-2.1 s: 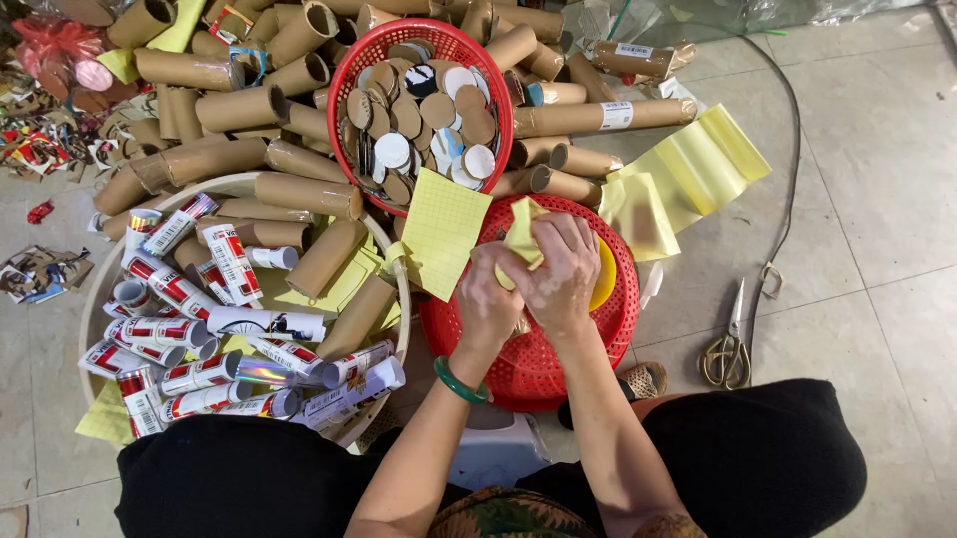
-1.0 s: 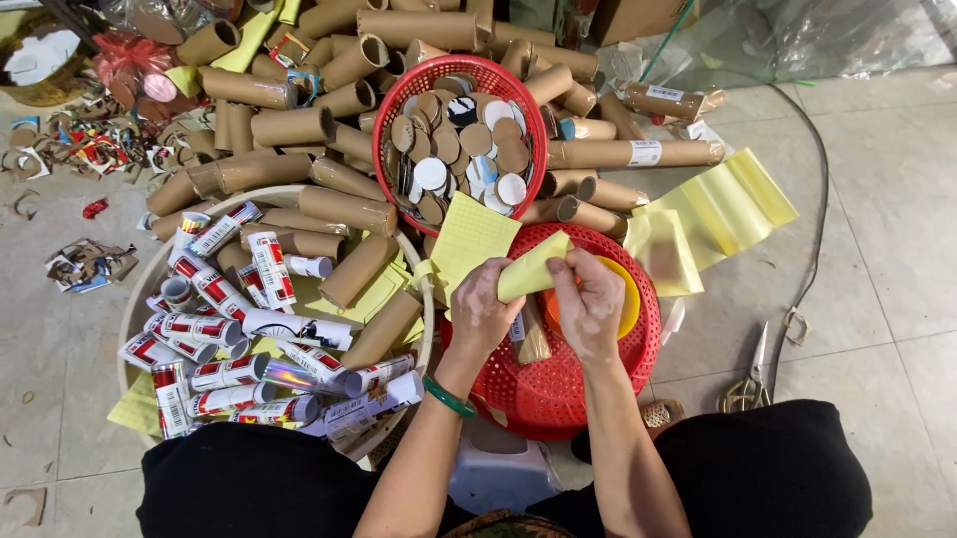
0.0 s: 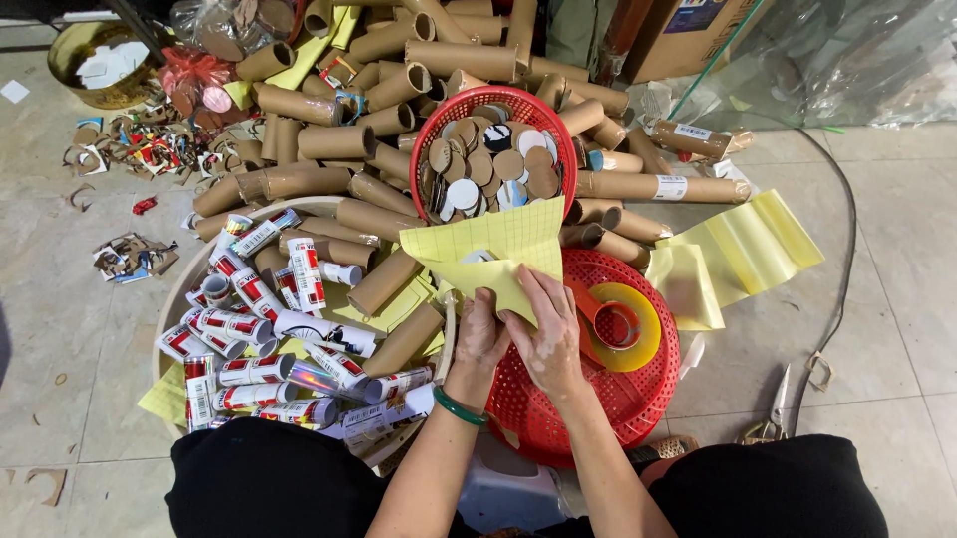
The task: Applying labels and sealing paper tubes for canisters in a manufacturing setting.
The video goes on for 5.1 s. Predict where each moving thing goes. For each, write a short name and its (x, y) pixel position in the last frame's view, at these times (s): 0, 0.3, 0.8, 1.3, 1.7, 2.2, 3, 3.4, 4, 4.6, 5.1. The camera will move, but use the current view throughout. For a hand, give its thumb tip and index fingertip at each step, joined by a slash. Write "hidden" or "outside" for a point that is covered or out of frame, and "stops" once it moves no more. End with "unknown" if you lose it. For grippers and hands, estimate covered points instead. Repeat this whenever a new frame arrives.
yellow wrapping paper sheet: (490, 257) (494, 257) (496, 263) (498, 261) (488, 269) (493, 266) (500, 298) (505, 301) (503, 291) (491, 300) (481, 289)
left hand: (480, 290)/(501, 264) (475, 302)/(510, 257) (504, 289)/(515, 272) (512, 284)/(508, 259) (499, 283)/(497, 258) (505, 285)/(503, 262) (489, 275)/(483, 247) (516, 284)/(515, 267) (510, 273)/(509, 261) (475, 268)/(480, 275) (478, 263)/(484, 273)
right hand: (507, 314)/(523, 268) (500, 318)/(508, 275) (519, 303)/(519, 283) (520, 316)/(525, 282) (521, 311)/(538, 291) (509, 329)/(516, 299) (517, 342)/(510, 335) (510, 350)/(504, 336) (527, 321)/(515, 319) (524, 324)/(520, 298) (529, 323)/(525, 308)

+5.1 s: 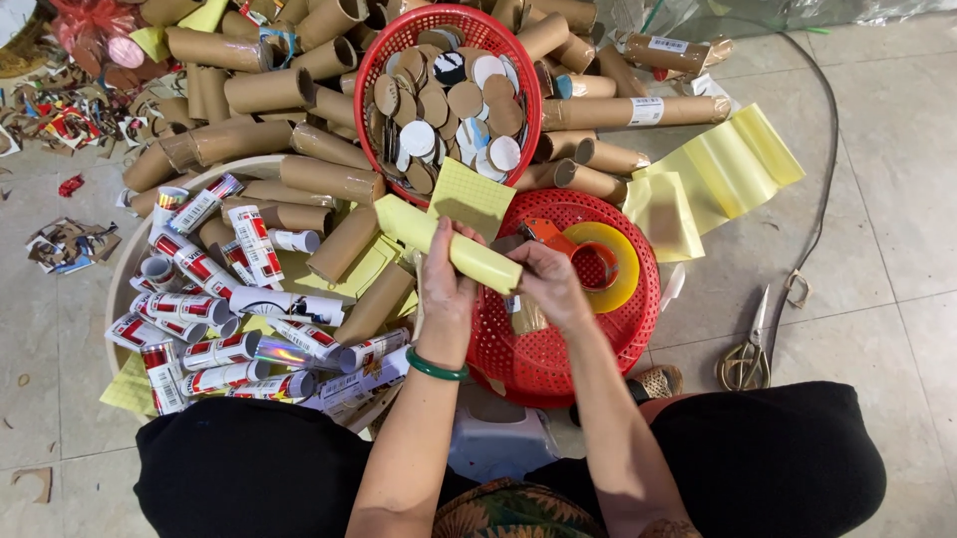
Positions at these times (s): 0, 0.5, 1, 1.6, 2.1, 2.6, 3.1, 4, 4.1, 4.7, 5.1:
yellow wrapping paper sheet: (452, 247) (391, 242) (388, 231) (472, 214) (520, 265) (534, 271) (536, 284) (534, 262) stops
cardboard tube with barcode label: (525, 314) (508, 250) (496, 278) (516, 277) (520, 272) (532, 277) (536, 289) (532, 269) stops
left hand: (444, 218)/(453, 229) (386, 218)/(386, 220) (401, 210)/(395, 210) (520, 240)/(500, 217) (542, 280)/(530, 248) (554, 295)/(545, 252) (558, 311)/(553, 267) (522, 253)/(525, 245) (521, 251)/(525, 244) (527, 251)/(532, 246) (499, 205)/(489, 229)
right hand: (507, 277)/(502, 261) (494, 300)/(502, 247) (493, 310)/(499, 249) (510, 304)/(519, 247) (550, 282)/(559, 224) (561, 256)/(556, 244) (544, 287)/(548, 264) (560, 258)/(575, 236) (551, 291)/(584, 240) (578, 284)/(611, 234) (601, 270)/(608, 240)

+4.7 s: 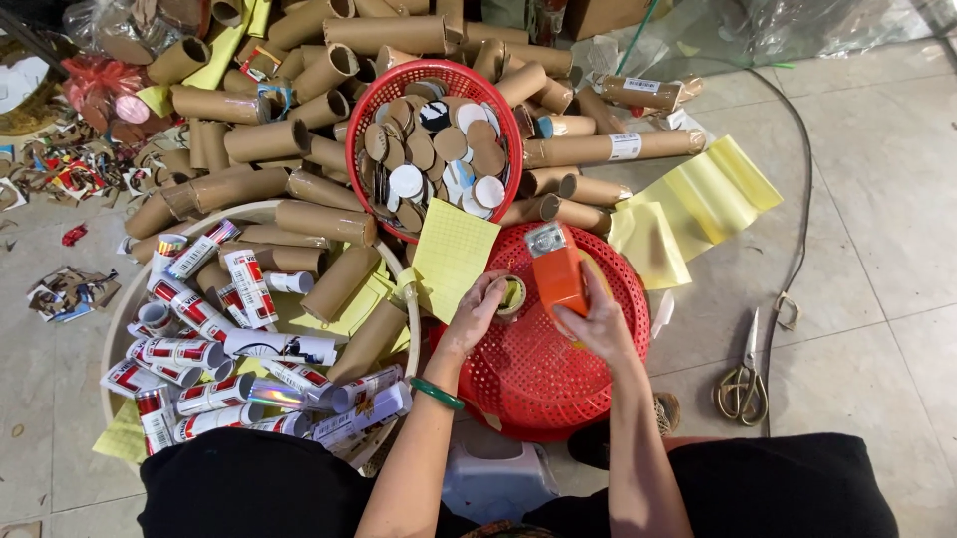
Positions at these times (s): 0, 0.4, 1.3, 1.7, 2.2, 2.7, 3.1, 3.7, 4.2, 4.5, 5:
orange tape dispenser: (562, 278) (578, 282) (588, 282) (583, 292) (593, 300) (601, 301) (601, 302) (583, 325) (615, 353) (590, 346) (588, 341)
white cardboard disc: (489, 191) (489, 191) (477, 196) (506, 283) (510, 283) (505, 285) (505, 282) (503, 287) (501, 292) (501, 292) (514, 290)
left hand: (504, 282)/(510, 277) (476, 238)/(469, 262) (490, 212)/(465, 186) (513, 305)/(496, 266) (514, 305)/(499, 264) (509, 308)/(495, 266) (515, 302)/(490, 259) (527, 270)/(531, 276) (442, 253)/(443, 259) (467, 273)/(464, 281) (539, 307)/(512, 265)
right hand: (556, 312)/(585, 262) (576, 297)/(583, 267) (582, 292)/(592, 268) (578, 295)/(587, 274) (588, 308)/(597, 284) (597, 311)/(608, 283) (605, 320)/(609, 283) (599, 370)/(594, 301) (624, 378)/(616, 334) (594, 369)/(597, 324) (571, 356)/(599, 312)

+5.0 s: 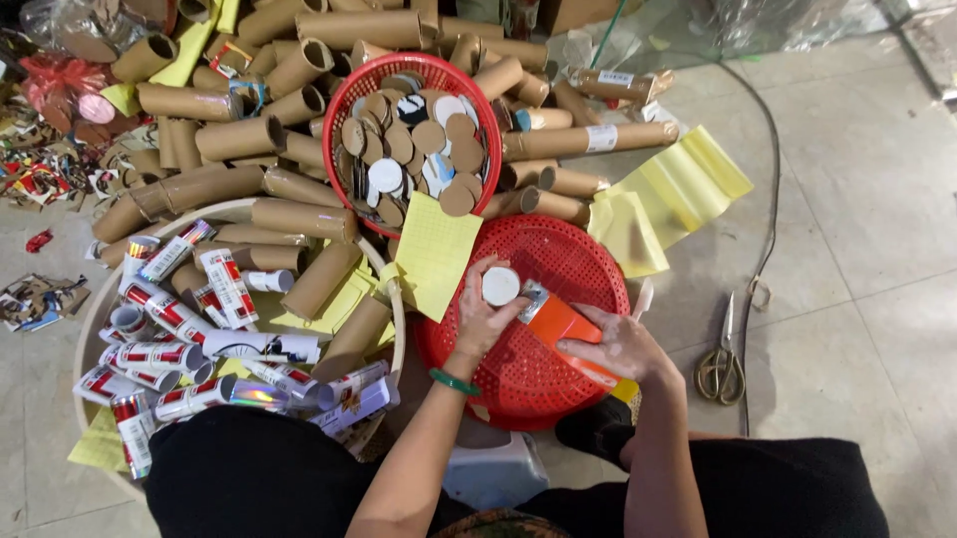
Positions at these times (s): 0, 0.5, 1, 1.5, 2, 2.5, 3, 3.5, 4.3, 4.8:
cardboard tube with barcode label: (498, 297) (497, 287) (474, 287) (472, 288) (472, 286) (471, 287) (499, 279) (493, 288) stops
orange tape dispenser: (576, 332) (589, 300) (573, 298) (569, 310) (551, 313) (547, 312) (578, 302) (571, 310) (570, 312) (589, 329)
white cardboard disc: (499, 284) (498, 274) (474, 274) (469, 273) (465, 271) (463, 270) (501, 266) (491, 272) stops
left hand: (525, 300)/(496, 259) (521, 292)/(500, 257) (492, 308)/(476, 259) (483, 310)/(462, 235) (453, 254)/(460, 233) (481, 276)/(475, 247) (514, 291)/(504, 243) (504, 298)/(493, 241) (501, 261)/(498, 267) (451, 238)/(446, 244)
right hand: (559, 347)/(585, 302) (544, 341)/(564, 275) (580, 326)/(586, 277) (580, 335)/(582, 289) (563, 344)/(565, 289) (557, 344)/(556, 287) (589, 335)/(588, 284) (587, 345)/(578, 291) (592, 347)/(581, 295) (608, 358)/(595, 309)

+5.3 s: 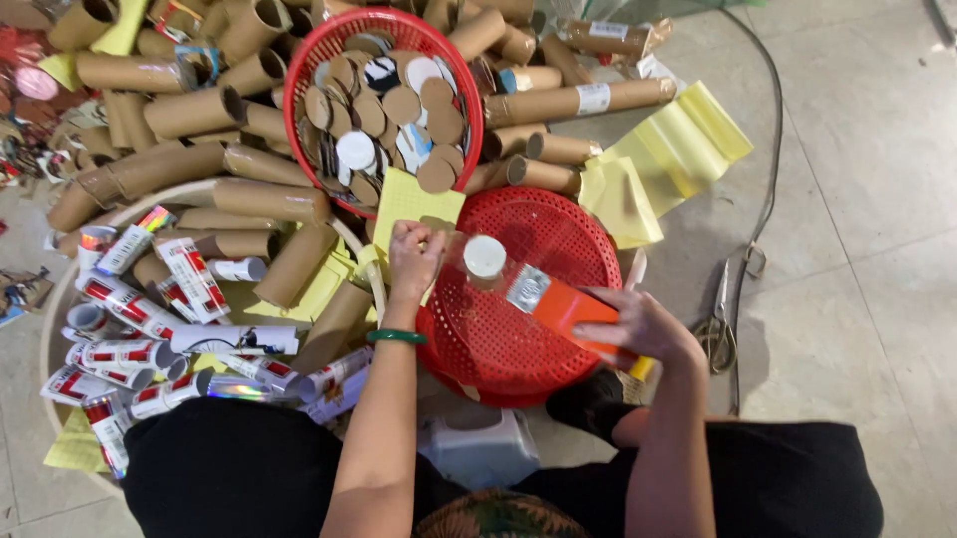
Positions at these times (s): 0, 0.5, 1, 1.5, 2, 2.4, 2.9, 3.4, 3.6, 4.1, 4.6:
cardboard tube with barcode label: (484, 271) (508, 274) (512, 270) (479, 307) (481, 276) (487, 279) (464, 290) (469, 284) (468, 290) stops
orange tape dispenser: (577, 315) (578, 313) (597, 287) (551, 280) stops
white cardboard disc: (484, 254) (511, 261) (516, 256) (466, 258) (459, 244) (463, 239) hidden hidden hidden hidden hidden
left hand: (444, 233)/(434, 244) (536, 266)/(516, 233) (525, 248)/(514, 232) (483, 257)/(471, 245) (486, 244)/(454, 221) (492, 269)/(460, 219) (407, 239)/(420, 215) (411, 237)/(426, 224) (412, 241)/(439, 224) (391, 244)/(428, 236) (372, 255)/(429, 239)
right hand: (573, 332)/(578, 292) (568, 325)/(575, 283) (550, 335)/(568, 261) (511, 309)/(531, 260) (479, 319)/(505, 259) (471, 329)/(507, 239) (493, 334)/(480, 289) (486, 341)/(485, 304) (496, 325)/(475, 303) (505, 301)/(499, 294) (510, 295)/(510, 286)

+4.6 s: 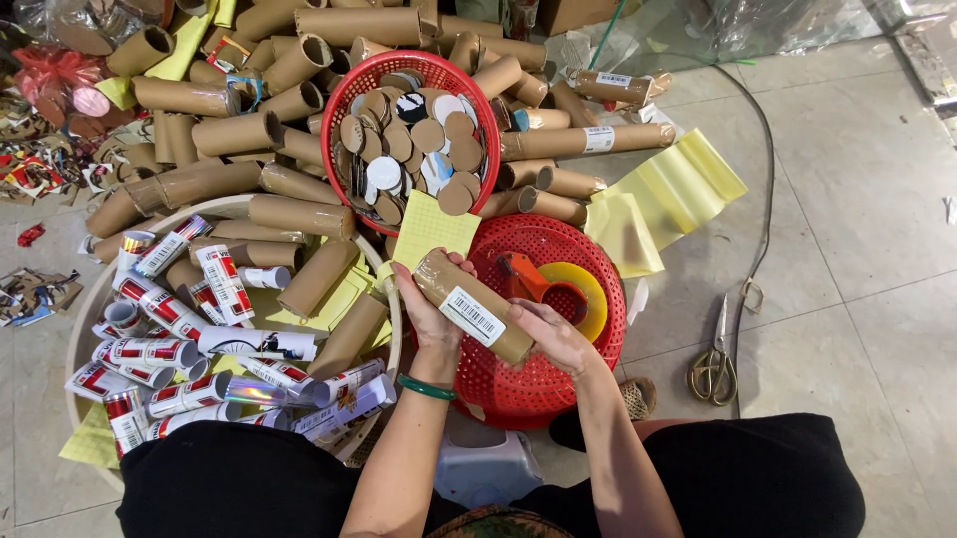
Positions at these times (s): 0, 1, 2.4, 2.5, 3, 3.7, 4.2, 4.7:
cardboard tube with barcode label: (473, 306) (532, 272) (579, 113) stops
plain brown cardboard tube: (350, 335) (350, 335) (355, 312) (355, 301) (284, 285) (300, 287) (367, 282) (424, 263)
long white printed label roll: (344, 411) (344, 411) (377, 374) (376, 365) (392, 317) (352, 246) (304, 263) (316, 267)
short red and white label roll: (353, 380) (353, 380) (353, 380) (353, 380) (353, 380) (353, 380) (354, 339) (355, 304)
left hand: (389, 264)/(441, 253) (496, 308)/(488, 310) (361, 329)/(346, 298) (363, 324)/(342, 293) (311, 284)/(262, 277) (294, 295)/(283, 284) (366, 305)/(359, 298) (378, 322)/(362, 315)
right hand: (514, 307)/(513, 302) (562, 294)/(560, 298) (382, 388)/(376, 364) (380, 378)/(378, 356) (425, 306)/(424, 292) (423, 286)/(420, 273) (392, 312)/(400, 281) (436, 289)/(445, 272)

